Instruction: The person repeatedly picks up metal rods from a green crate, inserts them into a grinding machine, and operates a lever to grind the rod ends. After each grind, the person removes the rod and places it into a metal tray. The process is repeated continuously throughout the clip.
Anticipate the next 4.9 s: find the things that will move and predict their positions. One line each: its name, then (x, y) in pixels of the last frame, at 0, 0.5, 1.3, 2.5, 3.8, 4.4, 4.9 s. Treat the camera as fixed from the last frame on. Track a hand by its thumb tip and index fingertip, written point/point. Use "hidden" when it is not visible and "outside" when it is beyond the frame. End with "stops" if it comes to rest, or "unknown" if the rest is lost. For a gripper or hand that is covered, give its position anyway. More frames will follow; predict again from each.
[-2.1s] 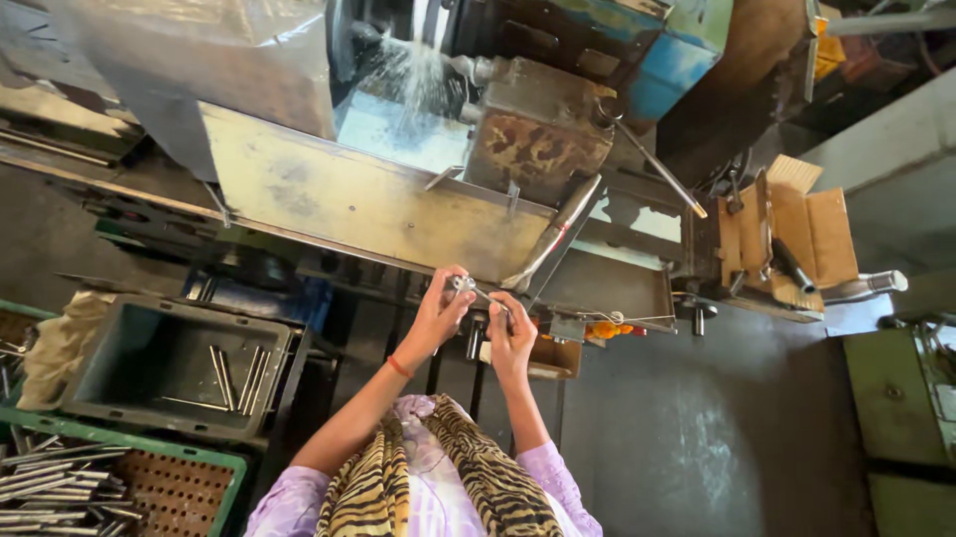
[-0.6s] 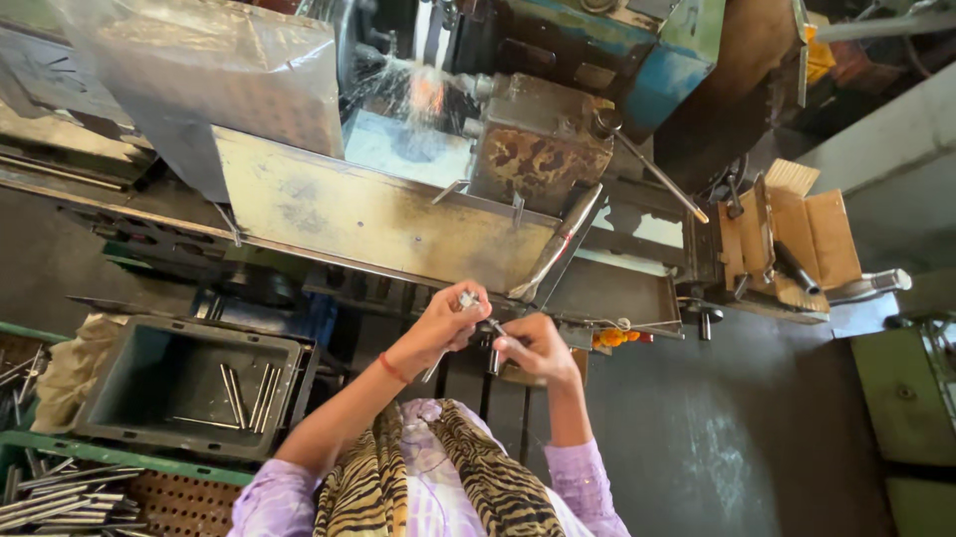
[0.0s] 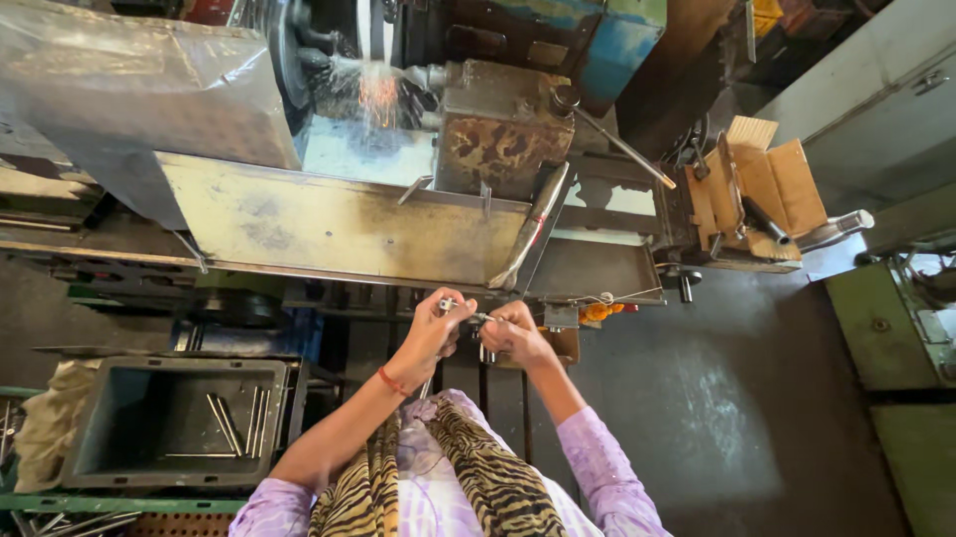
steel rod: (433, 358) (400, 365) (339, 257) (387, 144) (381, 135) (381, 102) (379, 106)
steel rod: (369, 67) (369, 67) (369, 67) (369, 67) (370, 76) (390, 77) (373, 95)
ring clamp with pin: (447, 304) (414, 306) (343, 251) hidden hidden (351, 78) (356, 93)
ring clamp with pin: (335, 63) (335, 63) (335, 63) (335, 63) (341, 66) (362, 45) (346, 74)
small dark wrench: (490, 319) (456, 326) (515, 258) hidden hidden hidden hidden
left hand: (472, 303)/(460, 308) (421, 308)/(423, 311) (366, 255)/(355, 254) (371, 90)/(364, 90) (371, 83)/(355, 77) (379, 67)/(363, 66) (377, 83)/(356, 80)
right hand: (495, 323)/(514, 340) (450, 331)/(468, 339) (498, 246)/(509, 260) (668, 173)/(667, 194) (673, 183)/(672, 201) (676, 179)/(673, 198) (679, 176)/(677, 197)

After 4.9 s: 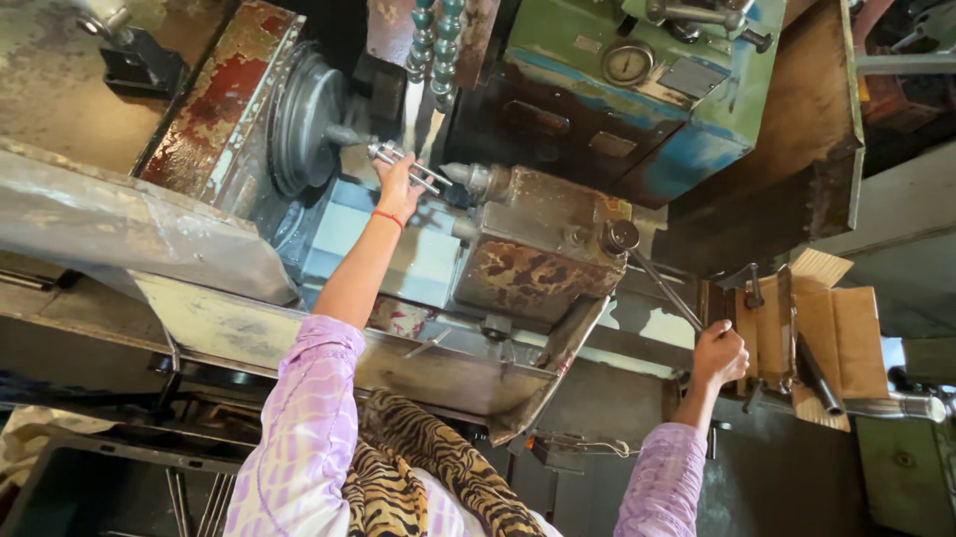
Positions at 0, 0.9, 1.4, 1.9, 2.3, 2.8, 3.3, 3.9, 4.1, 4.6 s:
steel rod: (406, 172) (392, 161) (393, 166) (377, 262) (387, 360) (356, 436) (331, 411) (206, 532) stops
ring clamp with pin: (390, 151) (370, 145) stops
ring clamp with pin: (378, 155) (359, 148) (358, 150) (375, 256) (384, 365) (353, 448) (356, 384) (436, 409) (426, 416) (408, 434)
left hand: (415, 146)/(393, 136) (406, 139)/(368, 127) (394, 139)/(366, 128) (415, 248)/(406, 263) (427, 341)/(407, 358) (402, 399)/(368, 411) (363, 387)/(357, 396) (189, 519)/(180, 520) (164, 523)/(158, 525) (129, 525)/(129, 525)
right hand: (730, 311)/(722, 328) (724, 313)/(717, 329) (739, 339)/(720, 359) (585, 441)/(570, 445) (524, 383)/(510, 386) (422, 384)/(408, 393) (407, 365)/(405, 357) (471, 403)/(473, 393) (462, 409)/(464, 399) (449, 424)/(451, 412)

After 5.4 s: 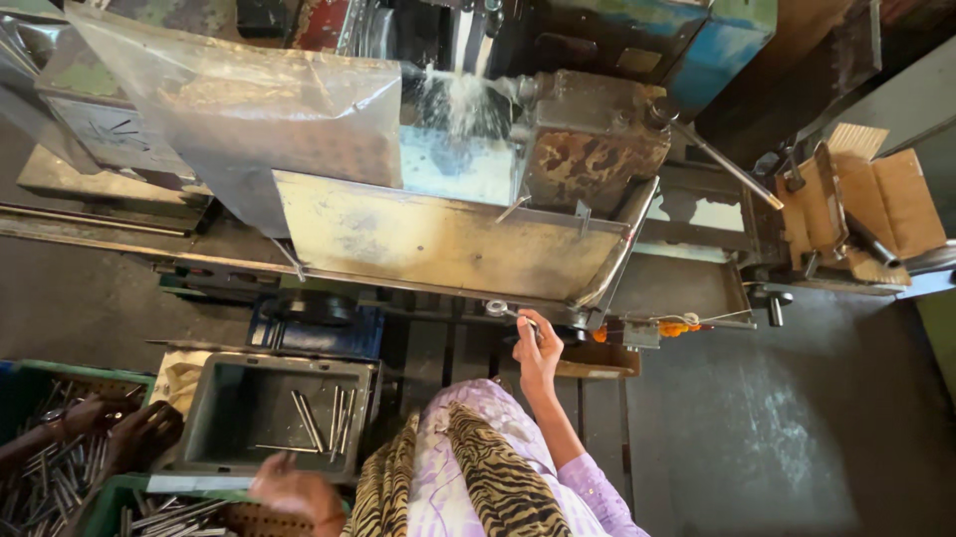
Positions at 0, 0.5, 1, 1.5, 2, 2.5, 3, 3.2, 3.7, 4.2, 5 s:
steel rod: hidden (479, 252) (516, 263) (525, 271) (541, 281) (521, 266) (505, 312) (501, 318) (525, 283) (535, 287) (499, 342)
ring clamp with pin: (496, 309) (552, 299) (561, 264) (545, 256) (548, 275) (530, 258) (526, 268) (530, 277) (533, 275) (543, 281) (511, 304)
small dark wrench: hidden hidden hidden hidden hidden hidden (564, 291) (561, 300) (567, 304) (578, 314) (562, 338)
left hand: (275, 452)/(279, 440) (463, 298)/(474, 304) (520, 271)/(520, 284) (543, 276)/(535, 234) (554, 281)/(549, 256) (546, 267)/(543, 252) (541, 277)/(538, 282) (547, 284)/(530, 295) (554, 290)/(548, 278) (568, 297)/(560, 288) (536, 314)/(528, 307)
right hand: (522, 320)/(520, 314) (575, 316)/(574, 309) (588, 291)/(590, 279) (577, 280)/(573, 269) (594, 290)/(577, 285) (579, 292)/(576, 285) (563, 294)/(566, 285) (553, 301)/(565, 293) (554, 311)/(567, 296) (570, 310)/(571, 299) (560, 352)/(574, 349)

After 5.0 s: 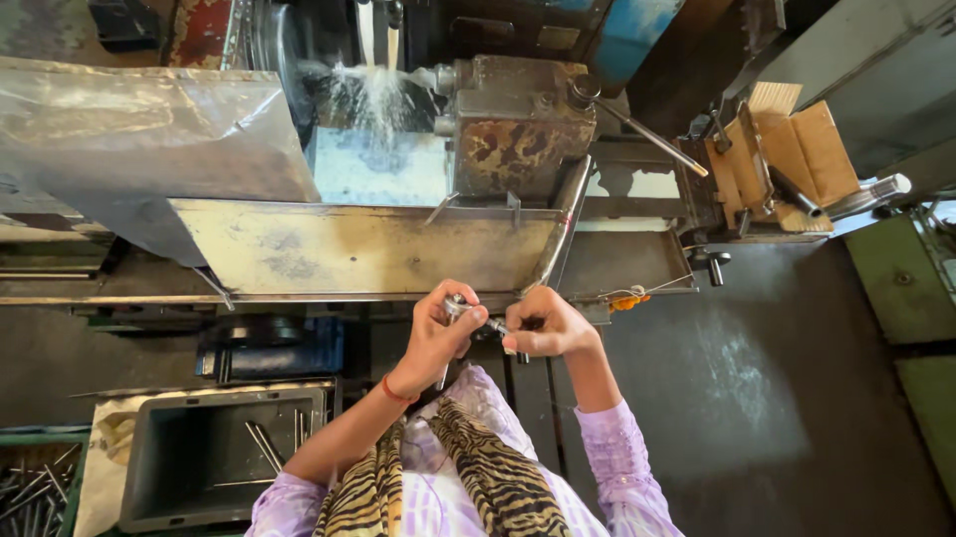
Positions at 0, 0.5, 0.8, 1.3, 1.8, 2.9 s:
steel rod: (447, 346) (452, 269) (426, 156) (392, 143) (385, 130) (378, 105)
ring clamp with pin: (454, 306) (457, 237) hidden hidden hidden (349, 98)
small dark wrench: (509, 333) (512, 271) hidden hidden hidden hidden
long steel lever: (650, 136) (650, 136) (650, 136) (646, 153) (646, 160) (651, 153)
left hand: (480, 312)/(473, 306) (481, 242)/(476, 235) (427, 101)/(425, 106) (372, 90)/(362, 95) (371, 88)/(356, 85) (367, 82)/(342, 85)
right hand: (509, 347)/(524, 341) (510, 278)/(517, 279) (631, 137)/(636, 142) (691, 158)/(689, 176) (693, 171)/(691, 192) (708, 155)/(702, 182)

